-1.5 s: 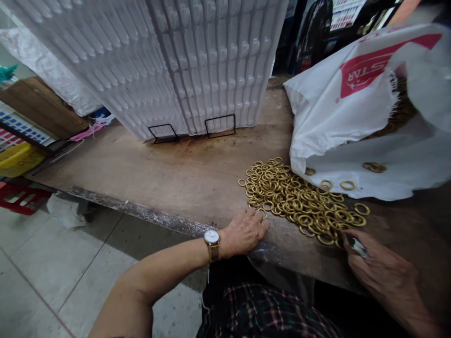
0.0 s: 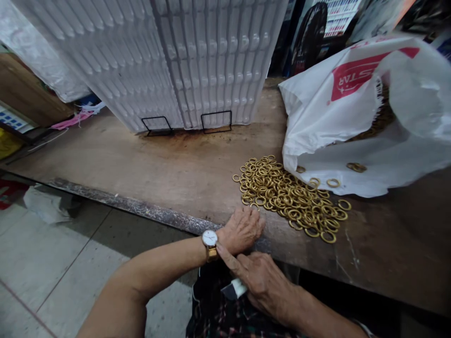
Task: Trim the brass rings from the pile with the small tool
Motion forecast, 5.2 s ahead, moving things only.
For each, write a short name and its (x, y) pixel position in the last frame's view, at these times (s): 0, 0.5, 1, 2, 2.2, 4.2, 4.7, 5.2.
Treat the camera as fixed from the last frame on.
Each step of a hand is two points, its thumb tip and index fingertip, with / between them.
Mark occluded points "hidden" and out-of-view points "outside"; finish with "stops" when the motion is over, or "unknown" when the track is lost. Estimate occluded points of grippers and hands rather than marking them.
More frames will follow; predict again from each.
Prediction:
small knife with white handle: (235, 289) (234, 288) (237, 287) (335, 239) (337, 237) (322, 237) (309, 235) (303, 235)
brass ring: hidden hidden hidden hidden hidden (299, 244) (290, 237) (287, 237)
left hand: (258, 228)/(259, 222) (257, 226)/(257, 223) (256, 228)/(257, 222) (257, 228)/(257, 223) (277, 244)/(278, 242) (286, 243)/(303, 241) (289, 242)/(292, 245) (293, 241)/(288, 246)
right hand: (248, 274)/(220, 248) (250, 275)/(220, 246) (249, 275)/(219, 246) (338, 242)/(338, 234) (340, 241)/(336, 235) (301, 239)/(304, 246) (295, 230)/(298, 244) (289, 230)/(286, 238)

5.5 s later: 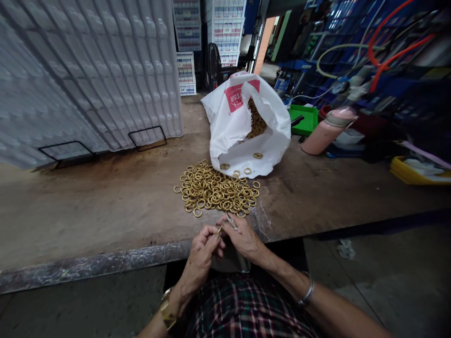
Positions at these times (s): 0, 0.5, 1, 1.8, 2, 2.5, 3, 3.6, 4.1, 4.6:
small knife with white handle: (230, 222) (222, 235) (222, 233) (212, 225) (200, 220) (196, 218) (210, 211) (214, 218) (216, 217) (208, 229)
brass ring: (219, 231) (216, 228) (215, 228) (219, 248) (209, 250) (184, 254) hidden hidden hidden hidden
brass ring: (197, 212) (197, 212) (197, 212) (197, 212) (197, 212) (196, 210) (201, 217) (203, 227) stops
left hand: (221, 233)/(221, 239) (219, 232)/(217, 236) (218, 231)/(216, 238) (218, 253)/(224, 261) (199, 241)/(203, 248) (184, 233)/(185, 241) (190, 225)/(187, 218) (202, 227)/(205, 232) (202, 227)/(205, 234) (202, 225)/(202, 236)
right hand: (223, 221)/(219, 227) (227, 238)/(221, 238) (228, 237)/(220, 235) (221, 229)/(213, 226) (206, 221)/(200, 215) (206, 220)/(196, 213) (205, 214)/(205, 218) (205, 220)/(213, 227) (212, 219)/(210, 225) (214, 231)/(207, 229)

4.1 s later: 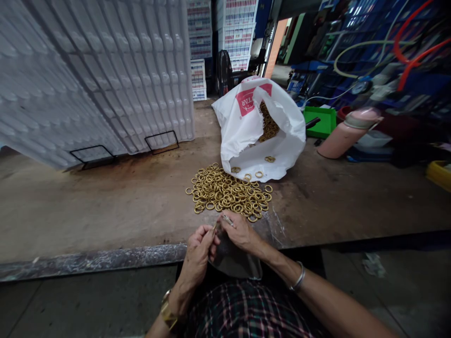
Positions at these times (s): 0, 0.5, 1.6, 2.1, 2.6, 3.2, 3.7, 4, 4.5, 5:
small knife with white handle: (227, 220) (219, 232) (226, 221) (226, 217) (223, 217) (217, 230) (210, 216) (196, 211) (223, 206) (225, 216)
brass ring: hidden hidden (215, 223) (214, 226) (212, 227) (210, 226) (204, 231) (198, 237) hidden hidden
brass ring: hidden hidden hidden hidden hidden hidden hidden hidden (209, 209) (212, 219)
left hand: (214, 228)/(216, 236) (214, 227)/(214, 238) (204, 227)/(204, 223) (215, 228)/(217, 231) (212, 226)/(216, 235) (208, 225)/(210, 232) (204, 231)/(208, 241) (198, 230)/(200, 229) (201, 223)/(200, 221) (212, 222)/(212, 230)
right hand: (223, 221)/(221, 227) (225, 234)/(218, 232) (219, 223)/(220, 228) (216, 221)/(221, 231) (215, 220)/(217, 228) (223, 235)/(214, 232) (217, 220)/(211, 215) (205, 214)/(198, 208) (213, 208)/(211, 210) (215, 215)/(214, 218)

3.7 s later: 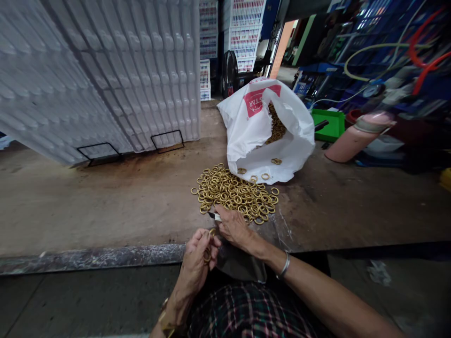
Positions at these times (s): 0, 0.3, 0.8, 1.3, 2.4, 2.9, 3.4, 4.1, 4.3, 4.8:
small knife with white handle: (216, 217) (201, 212) (230, 207) (232, 217) (221, 229) (218, 224) (214, 219) (205, 208) (220, 208) (228, 213)
brass ring: hidden hidden (216, 210) (218, 220) (217, 224) (212, 229) (211, 231) (197, 241) hidden hidden
brass ring: hidden hidden hidden hidden hidden hidden hidden hidden (210, 209) (212, 222)
left hand: (211, 232)/(214, 242) (205, 231)/(206, 230) (208, 223)/(207, 221) (219, 223)/(219, 231) (218, 223)/(218, 231) (212, 229)/(213, 239) (209, 235)/(209, 244) (197, 234)/(200, 233) (199, 229)/(199, 233) (212, 223)/(214, 228)
right hand: (223, 221)/(216, 215) (211, 215)/(203, 208) (220, 208)/(217, 211) (222, 216)/(220, 219) (228, 233)/(221, 230) (223, 230)/(218, 227) (222, 224)/(218, 222) (213, 213)/(207, 208) (213, 207)/(211, 211) (214, 217)/(216, 225)

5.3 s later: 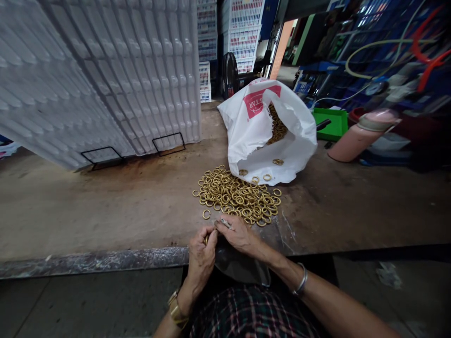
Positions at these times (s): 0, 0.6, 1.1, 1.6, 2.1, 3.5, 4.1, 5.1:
small knife with white handle: (226, 223) (226, 219) (226, 220) (221, 228) (217, 232) (218, 234) (220, 231) (202, 217)
brass ring: (215, 227) (215, 228) (216, 229) (215, 228) (213, 228) (212, 234) (211, 237) (196, 241)
left hand: (218, 231)/(221, 235) (216, 227)/(217, 233) (217, 227)/(218, 235) (214, 228)/(215, 234) (213, 229)/(214, 237) (212, 233)/(211, 241) (210, 236)/(211, 245) (194, 237)/(197, 241)
right hand: (217, 223)/(226, 231) (218, 221)/(221, 229) (218, 222)/(221, 231) (224, 231)/(219, 231) (224, 232)/(219, 231) (225, 235)/(219, 232) (227, 237)/(219, 233) (208, 218)/(204, 213)

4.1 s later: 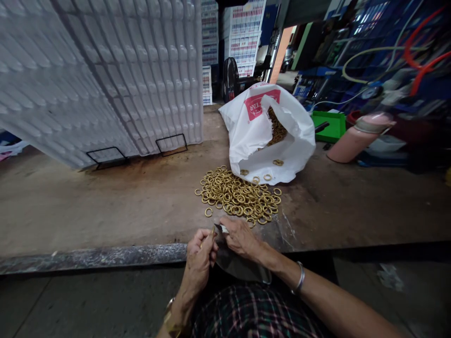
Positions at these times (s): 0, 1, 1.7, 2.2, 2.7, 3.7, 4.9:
small knife with white handle: (222, 228) (204, 214) (207, 215) (215, 223) (222, 221) (224, 219) (219, 231)
brass ring: (214, 233) (200, 236) hidden hidden hidden hidden hidden
brass ring: (209, 212) hidden hidden (205, 225) (212, 229) stops
left hand: (214, 232)/(214, 241) (198, 232)/(200, 236) (198, 230)/(198, 234) (203, 227)/(203, 226) (212, 228)/(211, 232) stops
right hand: (229, 234)/(221, 230) (211, 216)/(207, 211) (210, 217)/(211, 210) (206, 223)/(211, 225) (214, 223)/(217, 229) (215, 220)/(217, 230) (226, 235)/(219, 234)

